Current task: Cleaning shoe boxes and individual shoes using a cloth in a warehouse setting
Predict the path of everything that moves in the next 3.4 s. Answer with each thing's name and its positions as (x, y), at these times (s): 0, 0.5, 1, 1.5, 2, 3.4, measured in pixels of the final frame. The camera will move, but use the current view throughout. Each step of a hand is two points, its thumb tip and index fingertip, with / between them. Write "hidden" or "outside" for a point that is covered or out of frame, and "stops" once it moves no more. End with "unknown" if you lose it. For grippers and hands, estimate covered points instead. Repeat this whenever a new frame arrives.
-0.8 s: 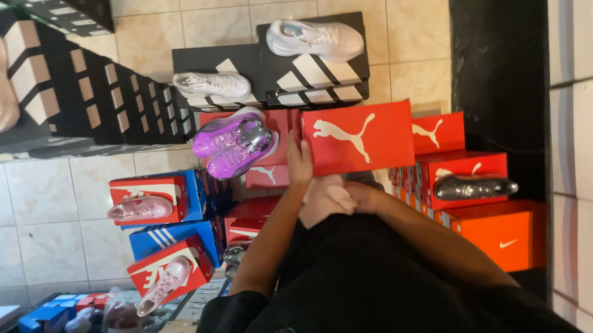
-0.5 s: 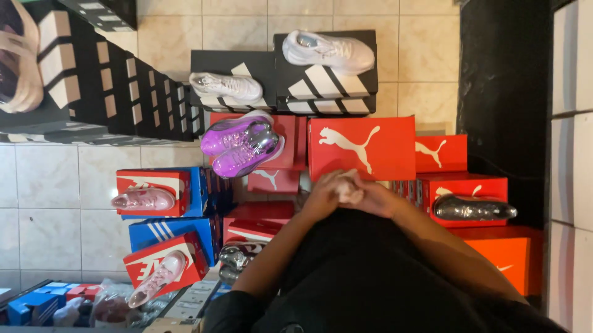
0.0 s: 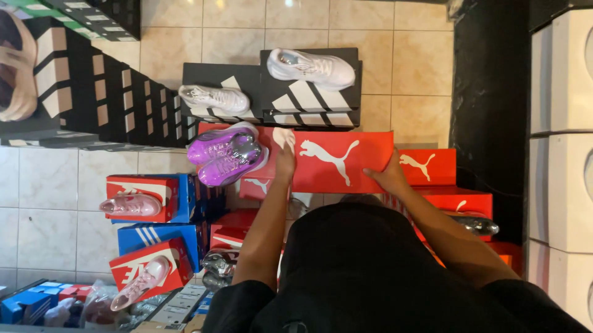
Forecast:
red Puma shoe box: (341, 162) (358, 170) (344, 144) (341, 143) (342, 142) (348, 151)
pale pink cleaning cloth: (284, 140) (299, 210) (347, 113) (353, 112) (369, 114) (287, 168)
left hand: (288, 145)/(288, 147) (300, 182)/(297, 176) (373, 118)/(360, 98) (364, 115)/(366, 97) (376, 112)/(376, 92) (309, 156)/(305, 142)
right hand: (362, 169)/(388, 143) (401, 162)/(406, 161) (388, 137)/(392, 117) (385, 143)/(389, 120) (387, 142)/(394, 120) (378, 152)/(404, 148)

